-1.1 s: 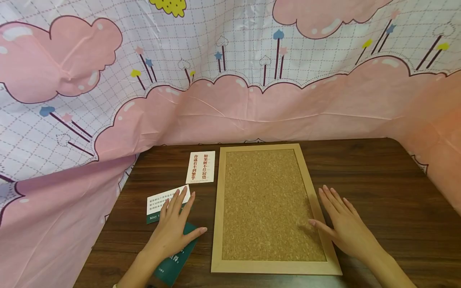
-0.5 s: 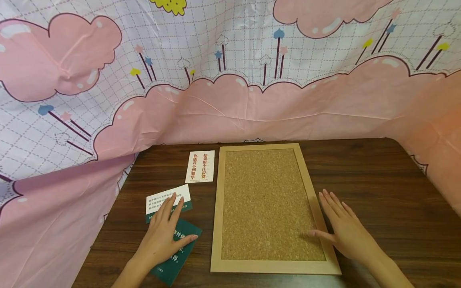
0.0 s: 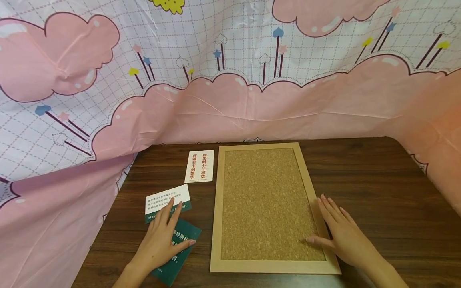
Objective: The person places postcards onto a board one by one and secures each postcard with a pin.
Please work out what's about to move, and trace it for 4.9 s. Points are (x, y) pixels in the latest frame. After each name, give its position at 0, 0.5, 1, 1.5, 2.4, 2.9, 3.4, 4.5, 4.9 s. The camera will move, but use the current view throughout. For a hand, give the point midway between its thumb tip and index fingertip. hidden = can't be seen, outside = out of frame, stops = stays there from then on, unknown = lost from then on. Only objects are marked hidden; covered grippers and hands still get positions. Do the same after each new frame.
dark green postcard with white text: (175, 251) (175, 251) (175, 251) (175, 251) (174, 250) (174, 250) (175, 251) (180, 228) (192, 210)
left hand: (192, 221) (193, 225) (193, 230) (191, 231) (190, 230) (191, 231) (191, 233) (191, 206) (196, 189)
right hand: (313, 217) (313, 224) (313, 230) (312, 233) stops

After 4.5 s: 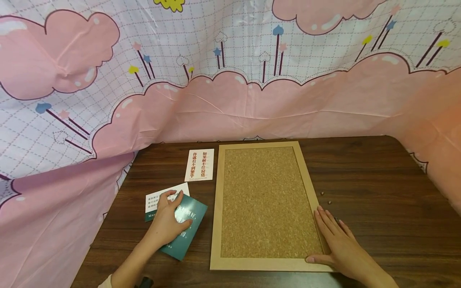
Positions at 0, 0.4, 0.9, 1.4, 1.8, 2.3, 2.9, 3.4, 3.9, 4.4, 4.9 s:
dark green postcard with white text: (181, 226) (192, 209) (199, 195) (211, 180) (220, 176) (229, 169) (234, 165) (234, 164) (235, 166) (237, 167) (239, 168)
left hand: (192, 204) (197, 187) (202, 175) (212, 162) (220, 158) (229, 151) (233, 147) (231, 149) (233, 151) (235, 153) (236, 154)

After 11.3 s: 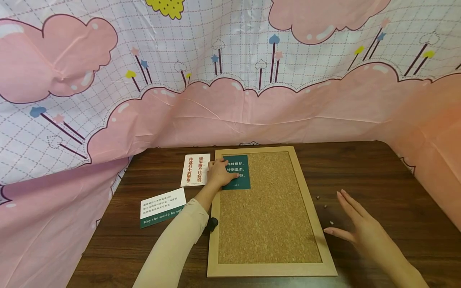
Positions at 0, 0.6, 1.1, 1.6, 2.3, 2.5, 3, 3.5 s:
right hand: (333, 212) (341, 215) (336, 220) (331, 222) (332, 222) (332, 224) (332, 225) (336, 221)

